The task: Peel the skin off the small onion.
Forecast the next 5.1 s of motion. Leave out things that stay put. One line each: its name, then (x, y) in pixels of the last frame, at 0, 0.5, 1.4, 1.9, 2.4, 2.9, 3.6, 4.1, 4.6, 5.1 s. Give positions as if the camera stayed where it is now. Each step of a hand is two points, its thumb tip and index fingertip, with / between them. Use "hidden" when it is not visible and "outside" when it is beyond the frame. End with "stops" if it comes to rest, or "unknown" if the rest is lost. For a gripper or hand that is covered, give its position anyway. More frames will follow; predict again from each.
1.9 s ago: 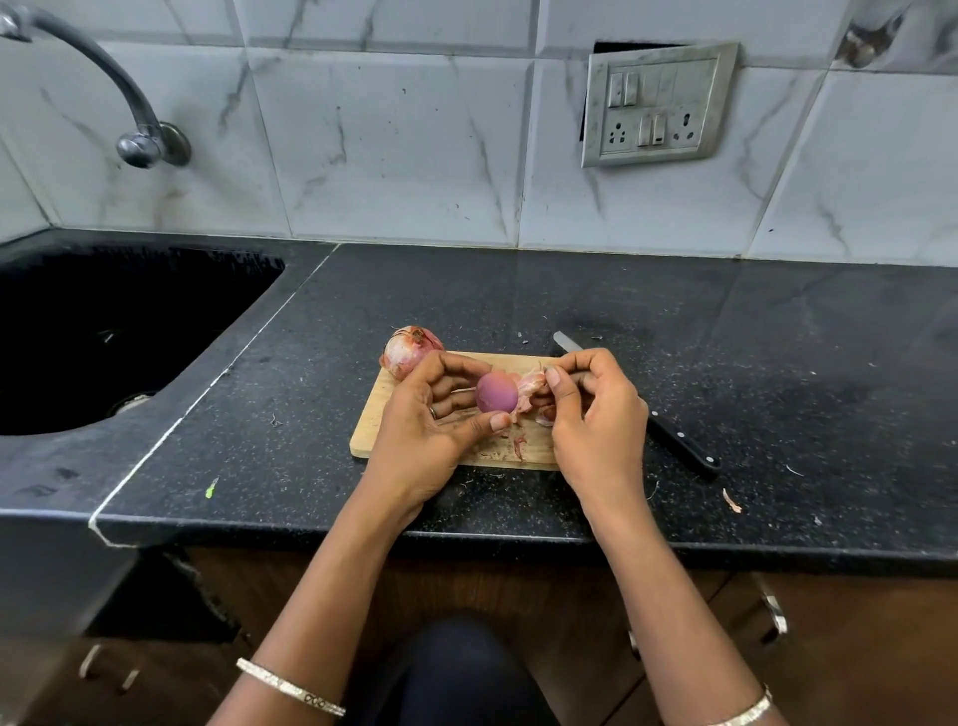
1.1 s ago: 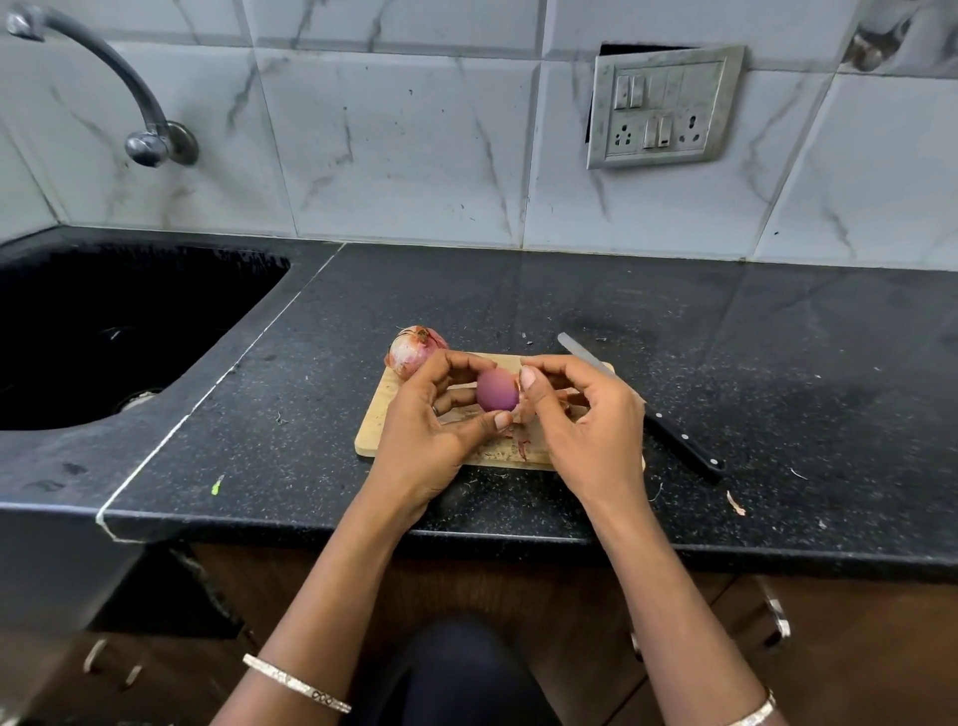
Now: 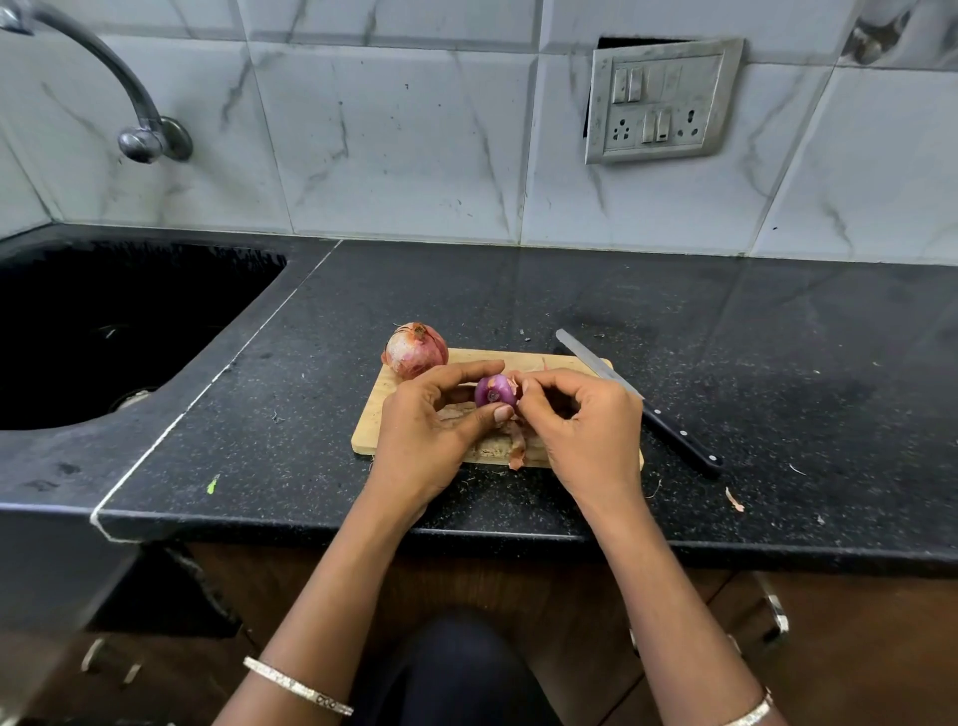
left hand: (508, 412)/(499, 362) (510, 411)/(499, 364) (491, 393)/(491, 359) (497, 399)/(497, 363) (492, 395)/(497, 361) (490, 391)/(493, 358) (494, 397)/(492, 360) stops
right hand: (528, 382)/(516, 376) (513, 379)/(515, 382) (509, 376)/(521, 345) (510, 387)/(508, 375) (524, 385)/(519, 362) (527, 385)/(519, 381) (508, 384)/(503, 367) (506, 385)/(508, 366) (518, 387)/(509, 372) (509, 382)/(517, 373)

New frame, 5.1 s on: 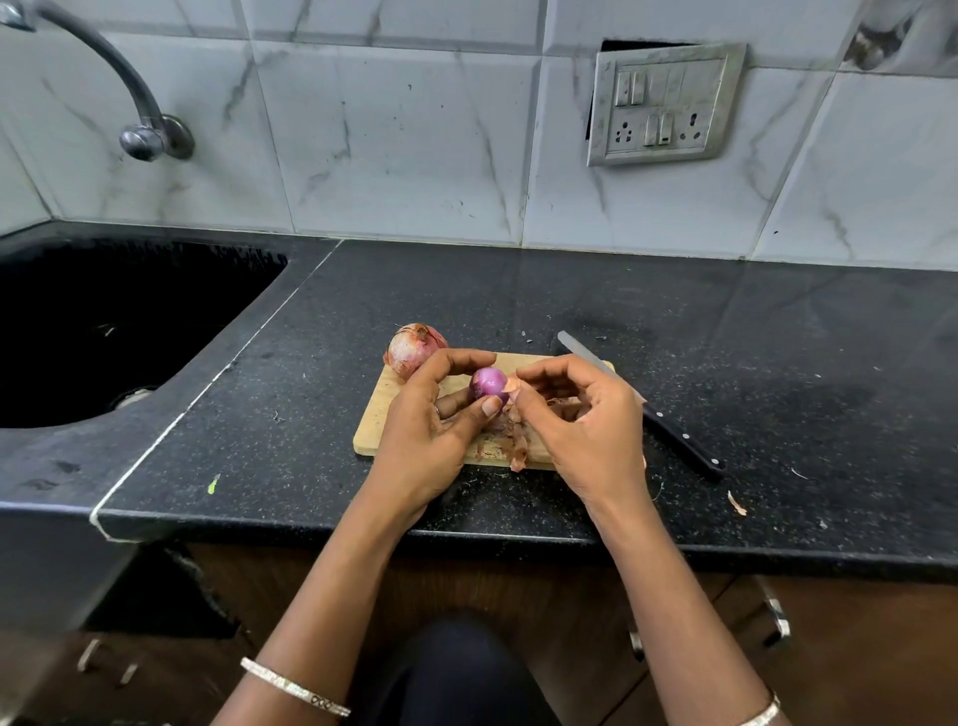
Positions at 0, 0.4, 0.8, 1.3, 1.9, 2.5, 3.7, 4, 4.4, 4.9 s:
small purple onion: (489, 386) (493, 388) (489, 384) (490, 384) (491, 386) (488, 385) (451, 360) (461, 370) (473, 377) (473, 380)
pile of small onion skin scraps: (518, 421) (518, 421) (518, 421) (518, 421) (518, 421) (518, 421) (529, 385) (529, 371) stops
left hand: (498, 403)/(494, 364) (507, 407)/(495, 366) (499, 400)/(490, 362) (495, 392)/(492, 360) (497, 398)/(494, 361) (478, 387)/(493, 359) (465, 369)/(444, 337) (476, 380)/(462, 347) (485, 383)/(472, 354) (459, 369)/(474, 351)
right hand: (512, 385)/(520, 375) (518, 388)/(516, 388) (548, 382)/(549, 356) (537, 368)/(537, 375) (543, 373)/(539, 374) (520, 382)/(518, 387) (478, 457)/(491, 397) (540, 359)/(520, 337) (535, 380)/(516, 360) (535, 374)/(534, 366)

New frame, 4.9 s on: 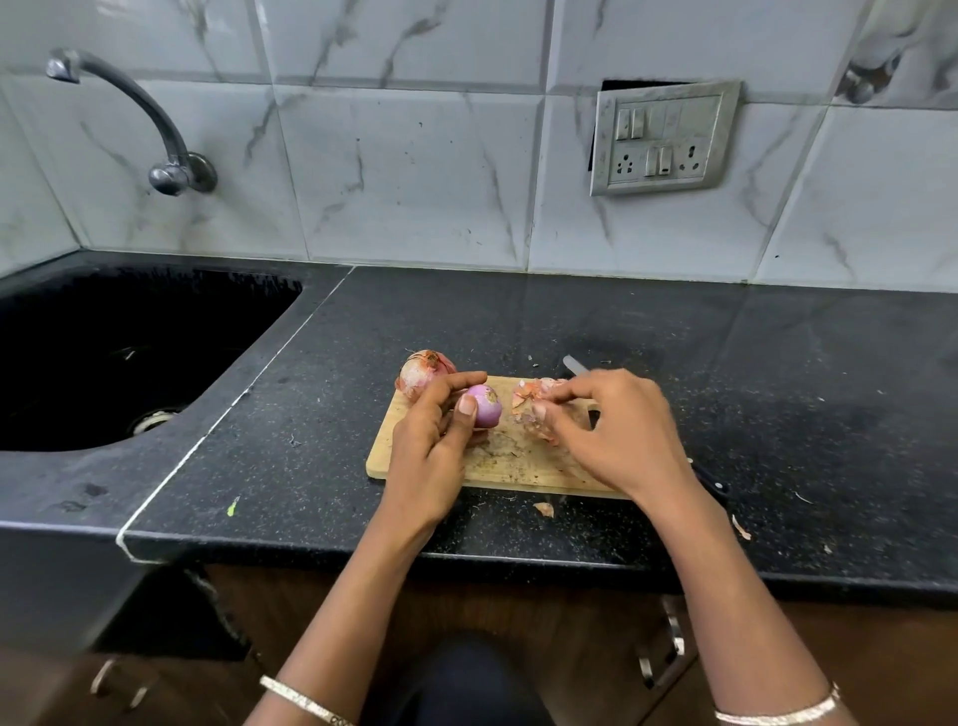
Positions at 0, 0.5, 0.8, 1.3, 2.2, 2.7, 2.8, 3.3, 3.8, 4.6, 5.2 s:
left hand: (468, 395)/(482, 378) (493, 412)/(485, 378) (494, 411)/(490, 384) (499, 416)/(498, 388) (495, 415)/(500, 386) (497, 411)/(497, 383) (498, 415)/(496, 385) (503, 416)/(499, 386) (514, 424)/(490, 380) (508, 436)/(482, 386) (512, 439)/(475, 405)
right hand: (541, 401)/(541, 393) (526, 403)/(524, 393) (511, 409)/(506, 406) (516, 412)/(512, 422) (507, 417)/(515, 411) (507, 413)/(518, 406) (507, 415)/(515, 408) (514, 413)/(516, 413) (534, 409)/(530, 402) (539, 390)/(547, 397) (534, 409)/(543, 410)

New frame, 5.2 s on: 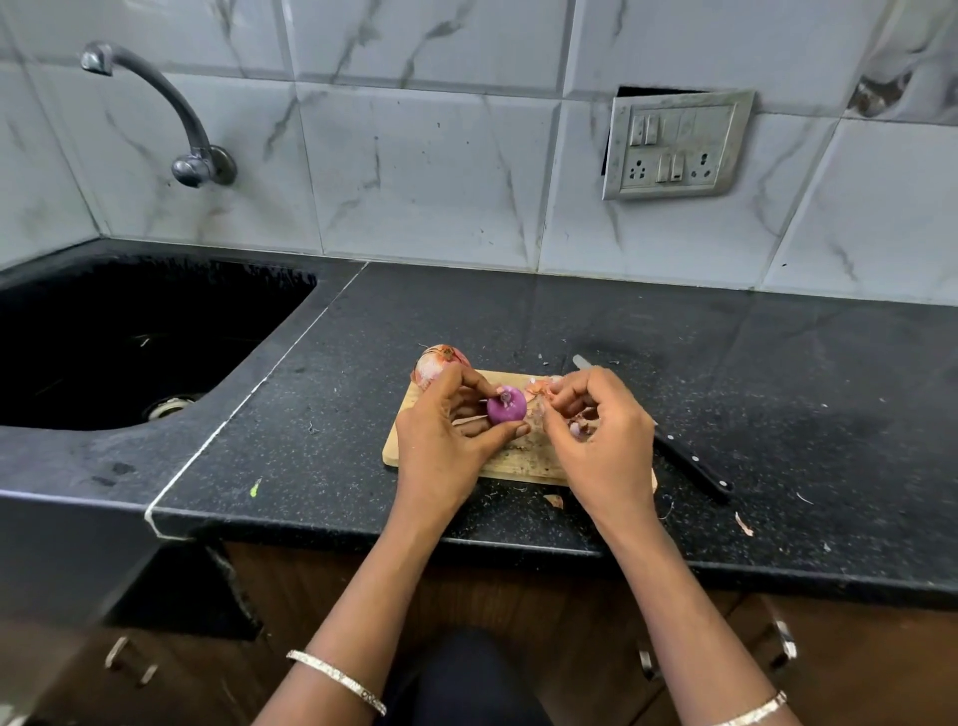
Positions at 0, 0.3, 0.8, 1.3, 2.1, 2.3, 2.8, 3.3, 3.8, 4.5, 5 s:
small purple onion: (506, 406) (505, 409) (512, 420) (510, 422) (509, 425) (511, 425) (510, 425) (510, 424) (510, 425) (513, 423) (510, 405)
left hand: (525, 430)/(490, 396) (520, 429)/(496, 392) (517, 432)/(510, 399) (517, 438)/(509, 401) (511, 446)/(510, 412) (514, 448)/(512, 415) (514, 449)/(511, 417) (515, 447)/(511, 415) (512, 448)/(511, 415) (511, 454)/(515, 416) (515, 423)/(515, 378)
right hand: (547, 402)/(556, 403) (525, 400)/(521, 382) (530, 412)/(527, 402) (528, 417)/(526, 405) (524, 419)/(525, 403) (527, 417)/(528, 405) (528, 417)/(527, 407) (530, 417)/(527, 407) (526, 419)/(527, 406) (543, 413)/(531, 406) (578, 402)/(559, 378)

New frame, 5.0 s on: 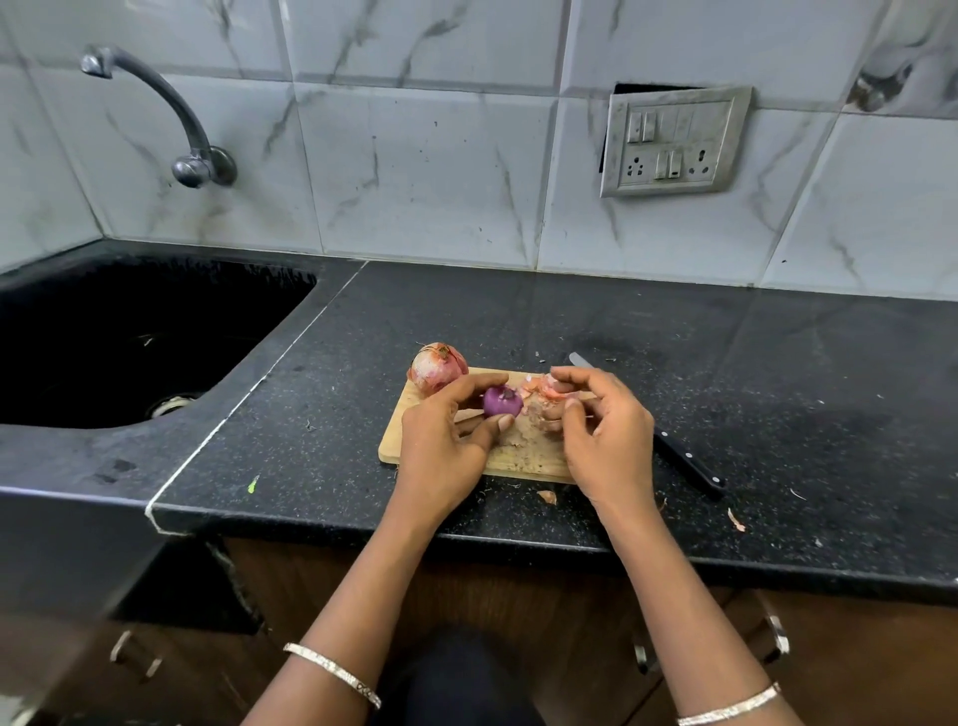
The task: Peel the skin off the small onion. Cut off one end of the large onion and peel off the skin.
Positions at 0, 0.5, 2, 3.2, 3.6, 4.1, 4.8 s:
small purple onion: (503, 403) (410, 391) (433, 377) stops
large red onion: (439, 371) (439, 371) (527, 395) (512, 409) stops
black-handled knife: (656, 431) (656, 431) (656, 431) (656, 431) (656, 431) (655, 423) (615, 433)
large piece of onion skin: hidden hidden hidden (560, 390) (555, 360) (587, 372) (587, 372)
left hand: (508, 420)/(508, 376) (434, 394)/(402, 371) (521, 429)/(523, 360) (530, 441)/(492, 359) (521, 429)/(504, 366) (524, 431)/(504, 376) (534, 439)/(511, 366)
right hand: (571, 399)/(551, 375) (465, 386)/(488, 311) (508, 411)/(533, 360) (570, 367)/(566, 369) (561, 345)/(567, 336) (644, 426)/(658, 417) (595, 450)/(608, 427)

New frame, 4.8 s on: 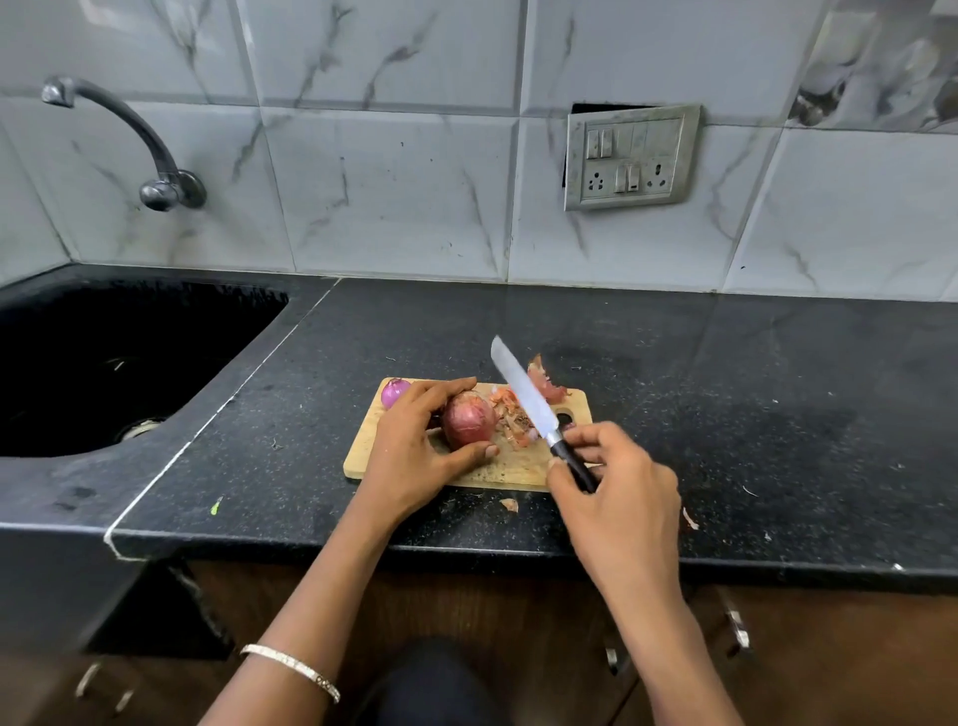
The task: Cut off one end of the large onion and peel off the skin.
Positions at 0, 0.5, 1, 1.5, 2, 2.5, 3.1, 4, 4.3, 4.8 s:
black-handled knife: (557, 442) (563, 444) (528, 454) (509, 445) (511, 444) (509, 448) (511, 440) (499, 383) (496, 384) (481, 391)
left hand: (496, 450)/(473, 379) (496, 443)/(465, 375) (496, 444)/(466, 379) (498, 443)/(470, 381) (502, 434)/(469, 379) (497, 432)/(466, 378) (494, 435)/(462, 380) (498, 451)/(465, 395) stops
right hand: (551, 458)/(562, 436) (558, 444)/(549, 415) (524, 454)/(521, 434) (514, 446)/(515, 407) (517, 448)/(516, 413) (522, 457)/(518, 416) (525, 450)/(520, 422) (489, 395)/(496, 416) (494, 394)/(506, 404) (494, 392)/(513, 384)

